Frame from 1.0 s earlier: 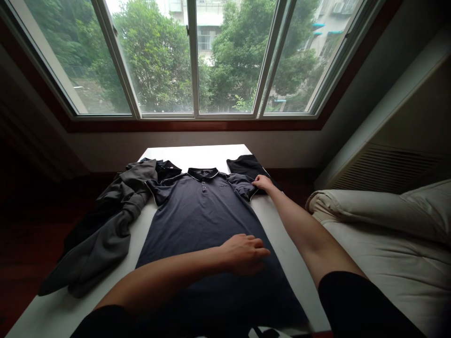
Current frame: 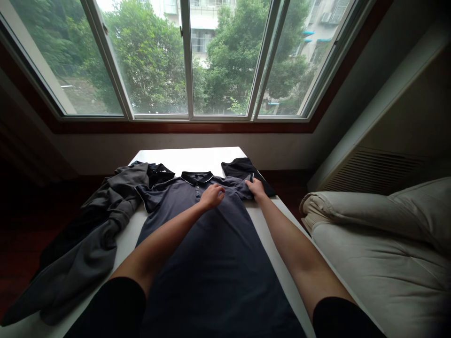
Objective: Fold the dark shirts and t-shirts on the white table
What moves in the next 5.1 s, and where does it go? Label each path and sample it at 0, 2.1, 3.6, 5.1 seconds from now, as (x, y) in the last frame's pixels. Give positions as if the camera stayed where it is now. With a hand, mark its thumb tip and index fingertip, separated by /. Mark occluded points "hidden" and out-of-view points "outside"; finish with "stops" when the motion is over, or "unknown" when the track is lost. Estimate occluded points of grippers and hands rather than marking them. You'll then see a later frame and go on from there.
navy polo shirt with white trim: (204, 246) (215, 244) (212, 243) (210, 243)
right hand: (243, 179)/(245, 181) (245, 177)/(244, 178) (224, 183)/(221, 180) (228, 196)/(233, 197)

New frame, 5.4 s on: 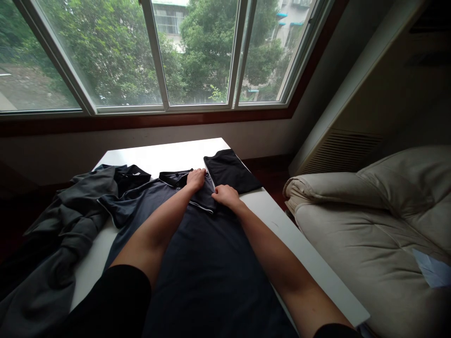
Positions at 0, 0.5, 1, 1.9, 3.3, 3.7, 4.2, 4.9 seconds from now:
navy polo shirt with white trim: (195, 249) (195, 247) (194, 246) (195, 246) (192, 248) (182, 252) (177, 253) (172, 252)
left hand: (205, 175)/(207, 174) (206, 172)/(210, 171) (208, 175)/(210, 168) (209, 178)/(212, 173) (209, 185)/(210, 177) (147, 179)/(147, 177) (109, 201)/(104, 202) (138, 194)/(139, 192)
right hand: (214, 195)/(216, 196) (217, 193)/(218, 195) (220, 191)/(222, 194) (220, 190)/(223, 193) (210, 202)/(211, 199) (197, 210)/(197, 209) (153, 210)/(148, 199) (142, 197)/(139, 187)

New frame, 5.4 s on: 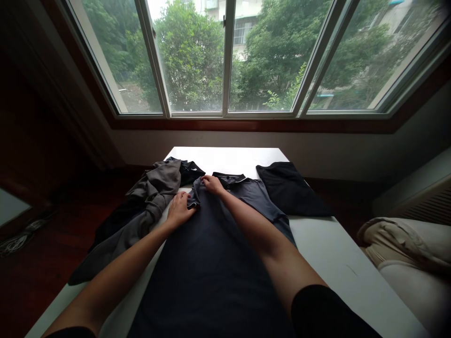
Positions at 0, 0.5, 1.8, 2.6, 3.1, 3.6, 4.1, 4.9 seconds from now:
left hand: (194, 204)/(190, 197) (198, 212)/(203, 204) (178, 202)/(179, 205) (178, 202)/(180, 202) (180, 202)/(186, 202) (180, 200)/(179, 203) (192, 207)/(192, 202) (192, 209)/(191, 198)
right hand: (204, 181)/(201, 180) (201, 186)/(199, 182) (209, 179)/(205, 178) (202, 181)/(200, 177) (197, 180)/(194, 175) (201, 181)/(196, 180) (195, 186)/(192, 186) (193, 193)/(195, 183)

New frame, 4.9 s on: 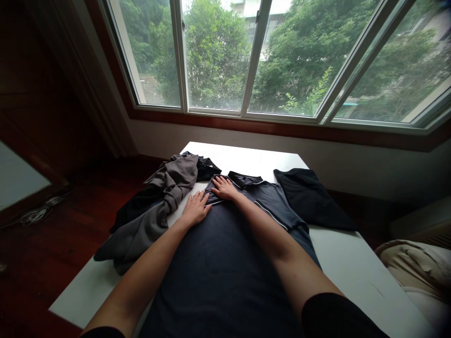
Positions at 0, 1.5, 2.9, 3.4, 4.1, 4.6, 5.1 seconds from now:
navy polo shirt with white trim: (229, 252) (240, 263) (245, 271) (237, 266) (237, 256) (239, 258) (240, 260)
left hand: (211, 206)/(209, 194) (222, 215)/(224, 203) outside outside (281, 310)/(290, 312) outside outside
right hand: (211, 189)/(213, 180) (297, 215)/(300, 214) (298, 212)/(290, 211) (278, 202)/(278, 199) (259, 188)/(258, 184) (271, 193)/(271, 193) (288, 210)/(288, 202)

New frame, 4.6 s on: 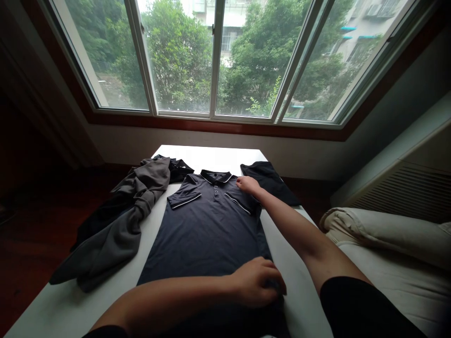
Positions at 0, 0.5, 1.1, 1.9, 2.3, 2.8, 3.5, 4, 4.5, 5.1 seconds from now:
navy polo shirt with white trim: (211, 245) (213, 247) (213, 247) (216, 248) (217, 244) (217, 237) stops
left hand: (277, 294)/(284, 294) (286, 309)/(295, 306) (281, 314)/(287, 311) (238, 219)/(244, 221) (218, 191)/(222, 192) (220, 180)/(219, 178) (219, 182)/(219, 181) (219, 183)/(219, 182) (219, 182)/(219, 182) (208, 174)/(210, 169)
right hand: (237, 184)/(237, 185) (250, 196)/(251, 190) (247, 195)/(247, 192) (240, 187)/(238, 187) (235, 179)/(232, 177) (232, 176)/(229, 170) (224, 182)/(223, 181) (228, 179)/(227, 180) (234, 175)/(231, 176) (230, 176)/(231, 174)

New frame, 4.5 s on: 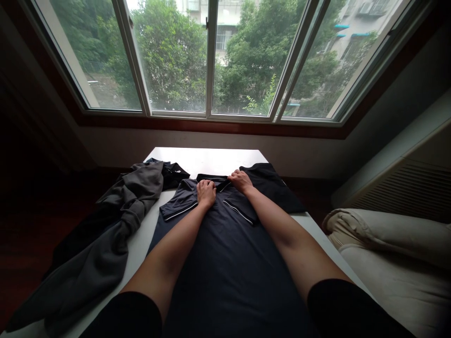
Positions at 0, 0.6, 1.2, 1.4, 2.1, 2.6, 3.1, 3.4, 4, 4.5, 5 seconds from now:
navy polo shirt with white trim: (214, 253) (214, 249) (214, 248) (214, 248) (216, 259) (215, 264) (215, 263) (215, 265) (216, 265) (222, 278) (218, 273)
left hand: (215, 188)/(215, 188) (203, 179)/(205, 173) (200, 178)/(201, 175) (200, 177)/(201, 172) (210, 189)/(208, 184) (210, 185)/(208, 186) (210, 181)/(208, 184) (210, 187)/(213, 185) (217, 198)/(216, 191) (243, 242)/(245, 230) outside
right hand: (232, 179)/(229, 181) (228, 180)/(229, 178) (226, 178)/(226, 176) (226, 178)/(225, 177) (218, 190)/(219, 182) (218, 193)/(217, 184) (216, 194)/(214, 187) (218, 193)/(216, 185) (220, 194)/(218, 189) (255, 191)/(253, 191) (247, 187)/(247, 183)

